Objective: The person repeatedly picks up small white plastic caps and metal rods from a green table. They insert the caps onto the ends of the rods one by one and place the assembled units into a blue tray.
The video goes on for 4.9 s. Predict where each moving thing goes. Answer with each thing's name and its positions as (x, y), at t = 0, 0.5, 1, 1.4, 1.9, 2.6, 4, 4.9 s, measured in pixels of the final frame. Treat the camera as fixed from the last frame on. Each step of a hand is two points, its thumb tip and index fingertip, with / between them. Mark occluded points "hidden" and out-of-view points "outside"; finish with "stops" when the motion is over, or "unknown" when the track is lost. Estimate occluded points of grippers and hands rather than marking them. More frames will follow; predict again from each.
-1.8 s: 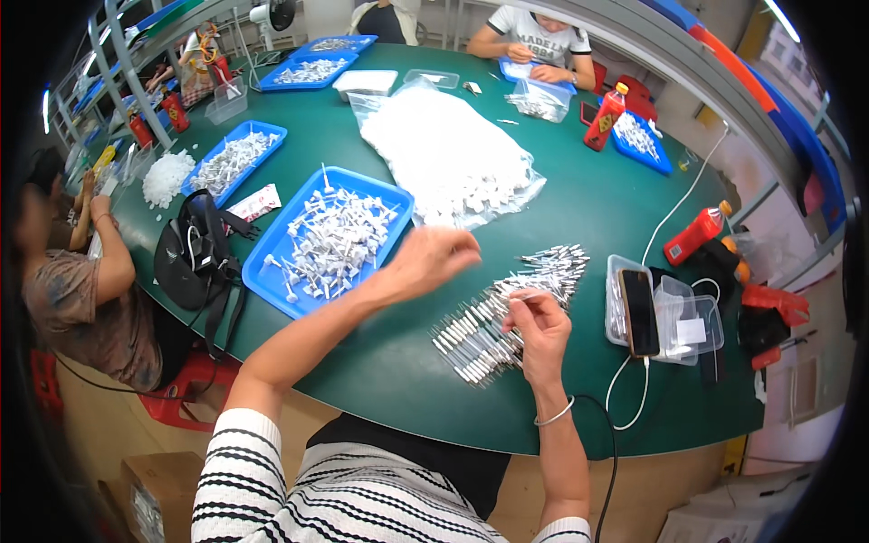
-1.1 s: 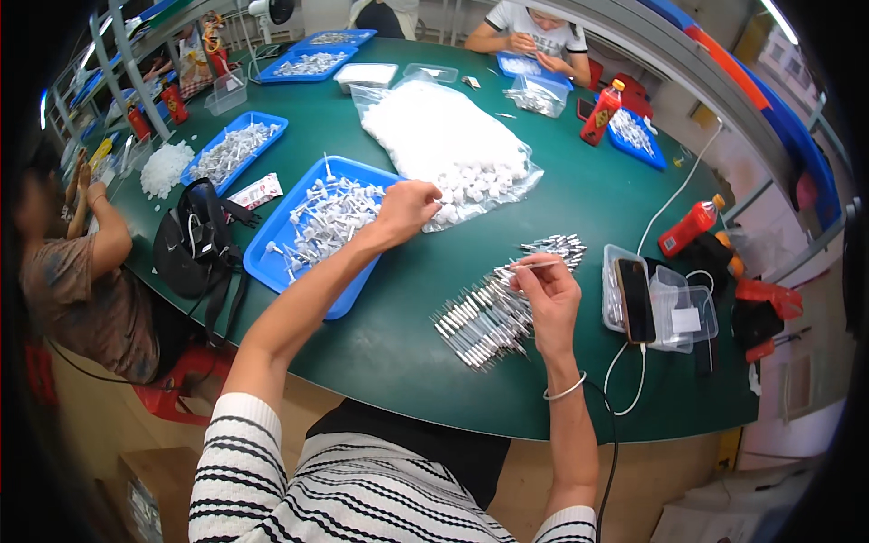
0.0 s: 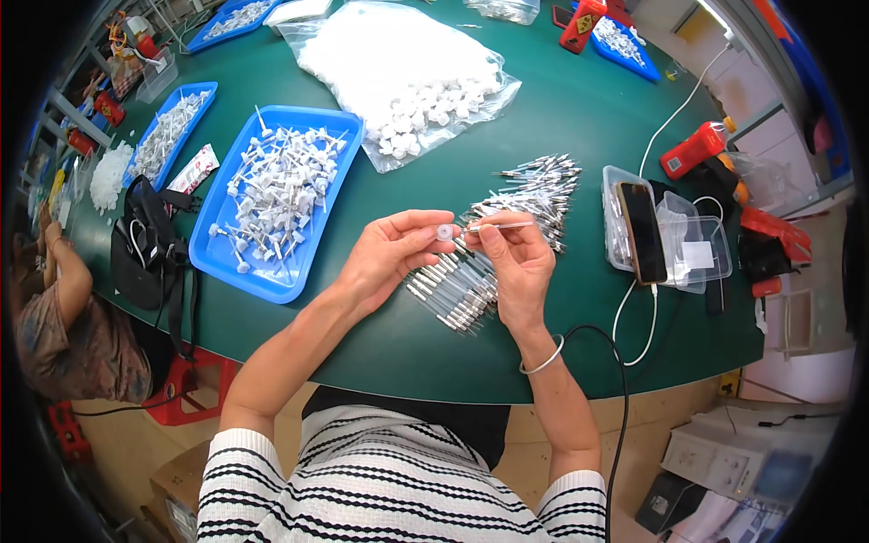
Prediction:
thin metal rod with white sleeve: (500, 227) (493, 237) (499, 233) (500, 235) (494, 235) (489, 239) (474, 241) (471, 245)
left hand: (433, 229)/(446, 218) (436, 231)/(445, 222) (435, 233)/(444, 240) (430, 223)/(441, 229) (433, 225)/(450, 227) stops
right hand: (487, 230)/(485, 222) (473, 241)/(476, 233) (482, 236)/(482, 230) (479, 236)/(482, 233) (470, 238)/(475, 236) (465, 241)/(474, 238) (458, 248)/(470, 242) (452, 248)/(464, 242)

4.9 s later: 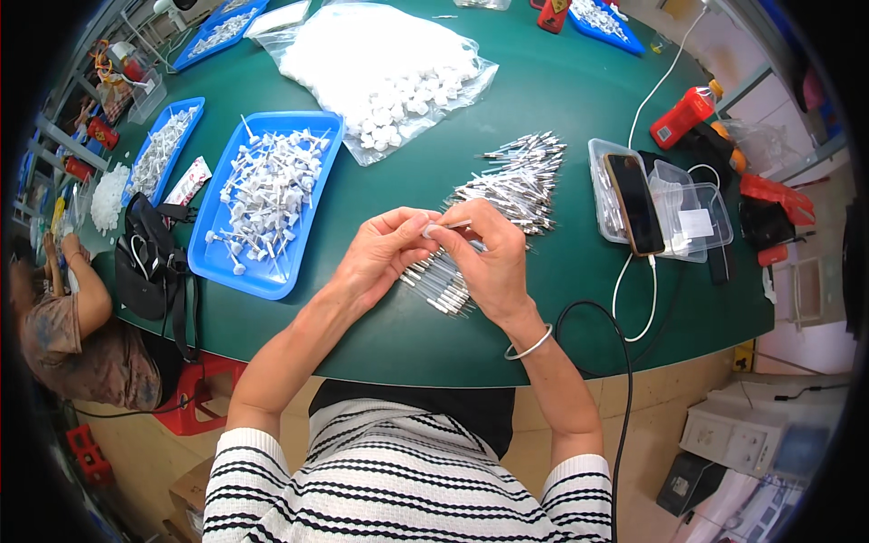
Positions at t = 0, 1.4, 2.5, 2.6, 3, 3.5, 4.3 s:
left hand: (418, 214)/(435, 217) (423, 232)/(427, 218) (426, 228)/(426, 203) (426, 230)/(424, 210) (427, 230)/(424, 227) (417, 217)/(418, 218) (417, 229)/(422, 236)
right hand: (435, 229)/(446, 223) (443, 235)/(444, 233) (446, 230)/(447, 218) (448, 229)/(451, 216) (444, 235)/(449, 222) (446, 237)/(450, 227) (440, 246)/(448, 237)

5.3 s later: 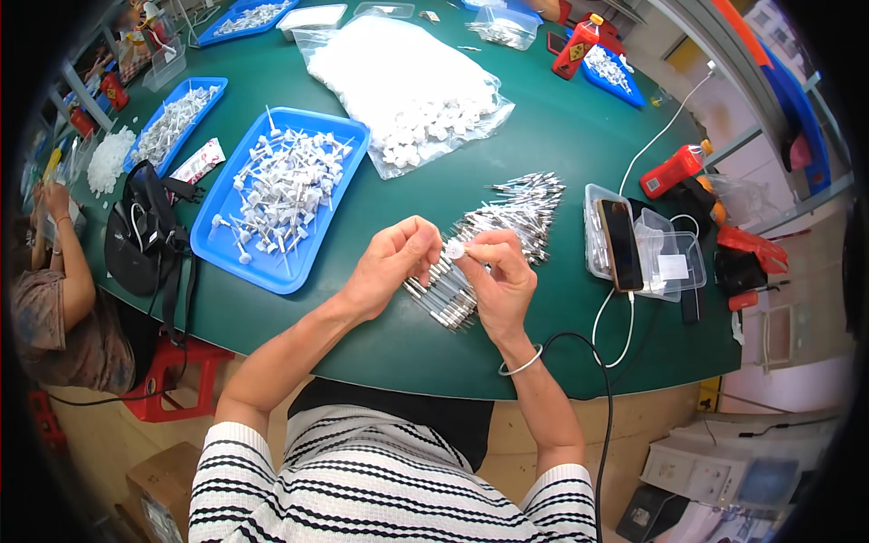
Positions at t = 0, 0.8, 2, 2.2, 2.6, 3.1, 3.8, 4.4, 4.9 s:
pile of metal rods: (492, 236) (492, 236) (498, 251) (498, 252) (500, 253) (503, 252) (503, 253) (505, 235) (505, 235)
left hand: (438, 236)/(438, 252) (323, 170)/(315, 167) (441, 262)/(463, 231) (442, 262)/(463, 229) (443, 263)/(461, 229) (449, 260)/(469, 226) (424, 251)/(439, 231) (414, 287)/(419, 280) (425, 294)/(429, 286)
right hand: (452, 264)/(464, 254) (491, 291)/(496, 289) (464, 364)/(469, 307) (474, 365)/(480, 307) (469, 361)/(481, 305) (476, 370)/(481, 314) (476, 376)/(477, 325) (498, 362)/(494, 333) (472, 330)/(471, 306)

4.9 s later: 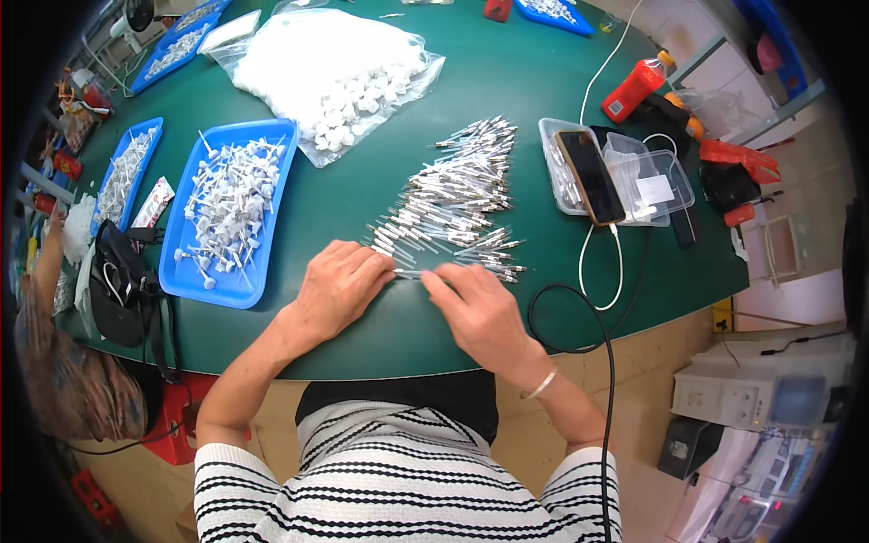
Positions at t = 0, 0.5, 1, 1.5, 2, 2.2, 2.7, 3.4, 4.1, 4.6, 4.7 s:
thin metal rod with white sleeve: (409, 273) (424, 194) (476, 173) (465, 165) (436, 187) (440, 187) (441, 193) (424, 198) (422, 200) stops
small white plastic cap: hidden hidden hidden (335, 133) (395, 209) (398, 213) (394, 210) stops
left hand: (385, 273)/(385, 265) (390, 203)/(385, 201) (340, 139)/(333, 132) (340, 137)/(333, 129) (389, 210)/(395, 199) (392, 213)/(400, 199) (390, 219)/(390, 200) (386, 211)/(386, 209) (382, 207)/(387, 208) (377, 208)/(381, 215) (375, 208)/(381, 213)
right hand: (442, 300)/(432, 276) (406, 203)/(402, 195) (463, 169)/(460, 170) (455, 167)/(452, 159) (430, 188)/(423, 183) (431, 187)/(424, 182) (424, 194)/(420, 191) (419, 198)/(407, 192) (416, 202)/(407, 194) (408, 208)/(401, 203) (408, 207)/(401, 203)

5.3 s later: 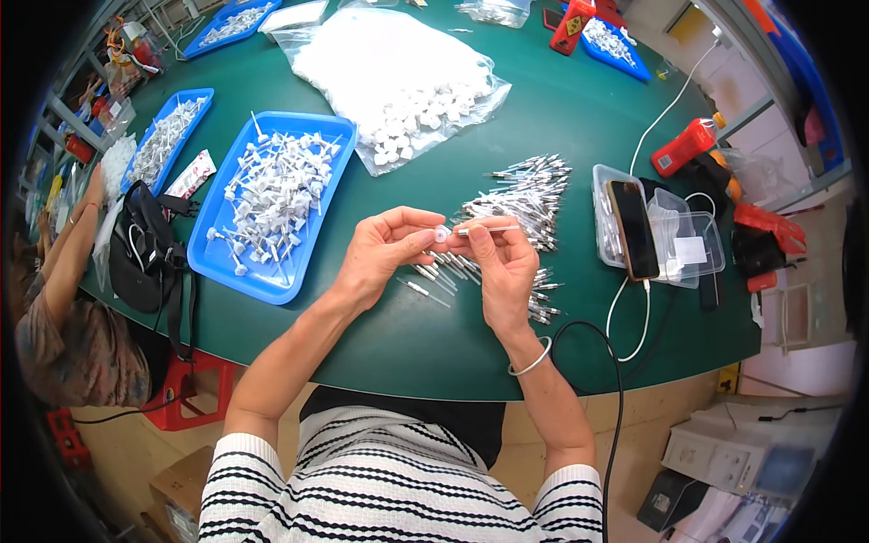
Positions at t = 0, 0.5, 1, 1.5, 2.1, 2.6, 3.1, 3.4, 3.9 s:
thin metal rod with white sleeve: (487, 229) (489, 232) (482, 235) (478, 236) (476, 237) (475, 238) stops
right hand: (479, 227)/(471, 226) (472, 232)/(474, 231) (465, 234)/(469, 233) (460, 237)/(468, 233) stops

